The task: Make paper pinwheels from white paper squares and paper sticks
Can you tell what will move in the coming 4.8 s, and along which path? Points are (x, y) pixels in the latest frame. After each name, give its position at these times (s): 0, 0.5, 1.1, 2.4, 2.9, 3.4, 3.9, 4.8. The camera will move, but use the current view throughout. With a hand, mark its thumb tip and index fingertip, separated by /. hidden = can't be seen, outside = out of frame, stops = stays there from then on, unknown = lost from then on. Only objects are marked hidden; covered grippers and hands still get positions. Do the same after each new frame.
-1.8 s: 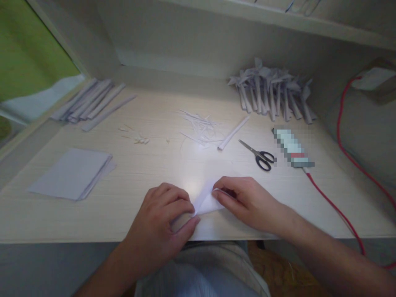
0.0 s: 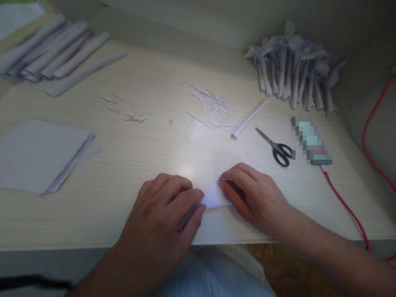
white paper square: (212, 197) (212, 198) (213, 198) (213, 198) (216, 197) (216, 196) (219, 194) (227, 191)
left hand: (199, 204)/(203, 201) (195, 211)/(207, 205) (201, 211)/(208, 211) (192, 207)/(207, 203) (196, 212)/(217, 205) (195, 213)/(217, 209) (197, 212)/(218, 210) (197, 210)/(216, 208)
right hand: (224, 184)/(220, 185) (224, 185)/(220, 185) (224, 184)/(221, 184) (223, 184)/(220, 184) (224, 182)/(221, 184) (224, 182)/(222, 183) (229, 184)/(227, 175) (228, 248)/(237, 204)

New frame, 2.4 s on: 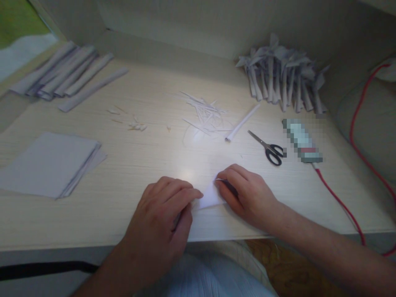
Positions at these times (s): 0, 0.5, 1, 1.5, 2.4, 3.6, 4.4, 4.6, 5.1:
white paper square: (209, 197) (213, 196) (213, 195) (214, 193) (222, 190) (229, 181) (247, 119) (244, 122) (242, 125)
left hand: (190, 205)/(204, 201) (194, 210)/(213, 203) (193, 212)/(213, 207) (195, 210)/(214, 208) (195, 208)/(213, 206) (215, 150)/(210, 156) (243, 140)/(238, 123) (235, 148)/(230, 128) (234, 131)/(224, 131)
right hand: (219, 184)/(217, 184) (219, 182)/(217, 184) (219, 182)/(218, 183) (224, 183)/(222, 176) (226, 245)/(232, 202) (250, 175)/(241, 184) (264, 128)/(251, 121) (258, 133)/(253, 124) (267, 133)/(262, 119)

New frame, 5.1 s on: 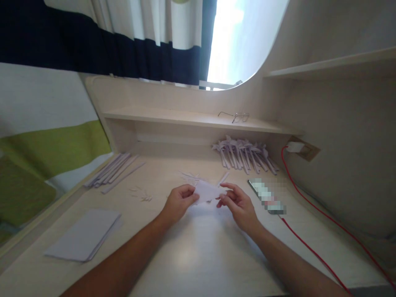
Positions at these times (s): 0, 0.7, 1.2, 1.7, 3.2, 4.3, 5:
white paper square: (208, 192) (206, 205) (206, 211) (209, 212) (218, 209) (214, 192) (207, 195)
left hand: (202, 197)/(199, 197) (205, 202)/(202, 209) (207, 209)/(203, 215) (208, 208)/(206, 216) (205, 213)/(200, 223) (207, 201)/(204, 210) (201, 192)/(201, 201)
right hand: (220, 196)/(219, 187) (214, 199)/(210, 192) (211, 203)/(209, 202) (212, 204)/(211, 205) (223, 190)/(220, 195) (224, 186)/(223, 194) (221, 190)/(221, 200)

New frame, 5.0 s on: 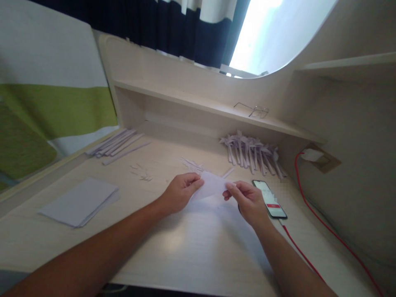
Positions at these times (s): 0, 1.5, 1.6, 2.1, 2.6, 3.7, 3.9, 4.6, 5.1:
white paper square: (210, 186) (202, 175) (201, 173) (198, 170) (192, 163) (191, 162) (191, 163) (189, 166) (189, 166)
black-handled scissors: (241, 203) (241, 203) (241, 203) (242, 205) (222, 184) (217, 195) stops
left hand: (205, 182)/(202, 191) (204, 178)/(201, 181) (202, 177)/(199, 179) (199, 172)/(200, 177) (194, 169)/(192, 172) (192, 168)/(192, 173) (193, 169)/(193, 175) (200, 176)/(196, 183) (202, 179)/(197, 183)
right hand: (227, 184)/(224, 195) (235, 186)/(235, 188) (242, 195)/(244, 198) (246, 210)/(248, 213) (221, 192)/(222, 194) (210, 205)/(216, 204) stops

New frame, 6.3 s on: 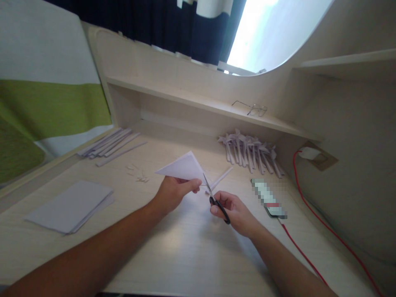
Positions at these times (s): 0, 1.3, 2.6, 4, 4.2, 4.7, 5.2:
white paper square: (185, 167) (185, 167) (191, 176) (196, 180) (196, 179) (199, 182) (194, 179)
black-handled scissors: (213, 199) (214, 198) (213, 197) (216, 197) (216, 195) (216, 195) (209, 187)
left hand: (203, 182)/(197, 187) (198, 177)/(193, 186) (203, 187)/(197, 196) (206, 189)/(200, 200) (206, 189)/(201, 199) (208, 192)/(205, 200) (204, 189)/(199, 194)
right hand: (209, 210)/(215, 209) (208, 209)/(217, 210) (208, 208)/(216, 209) (209, 204)/(216, 208) (209, 204)/(217, 207) (209, 202)/(213, 205) (203, 190)/(207, 197)

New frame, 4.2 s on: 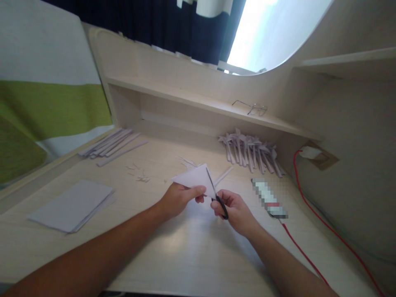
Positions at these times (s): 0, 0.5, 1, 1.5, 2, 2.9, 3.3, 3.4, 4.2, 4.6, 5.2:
white paper square: (196, 179) (199, 182) (194, 179) (186, 169) (193, 176) (205, 206) (198, 227) (195, 233) (201, 268) (200, 258) (195, 251)
black-handled scissors: (216, 195) (216, 194) (209, 186) (234, 188) (238, 195) (240, 199) stops
left hand: (206, 189)/(201, 199) (209, 192)/(205, 199) (204, 189)/(200, 194) (197, 176)/(196, 183) (200, 186)/(201, 193) (194, 212)/(196, 212) (185, 243)/(189, 235) (183, 250)/(187, 240) (183, 281)/(198, 264) (186, 278)/(190, 275) (185, 256)/(180, 260)
right hand: (209, 204)/(217, 207) (209, 201)/(214, 205) (204, 190)/(207, 197) (232, 191)/(241, 196) (239, 202)/(247, 203) (218, 217)/(226, 199) (206, 232)/(205, 225) (204, 237)/(200, 232) (218, 278)/(208, 272) (213, 270)/(211, 273) (203, 241)/(208, 248)

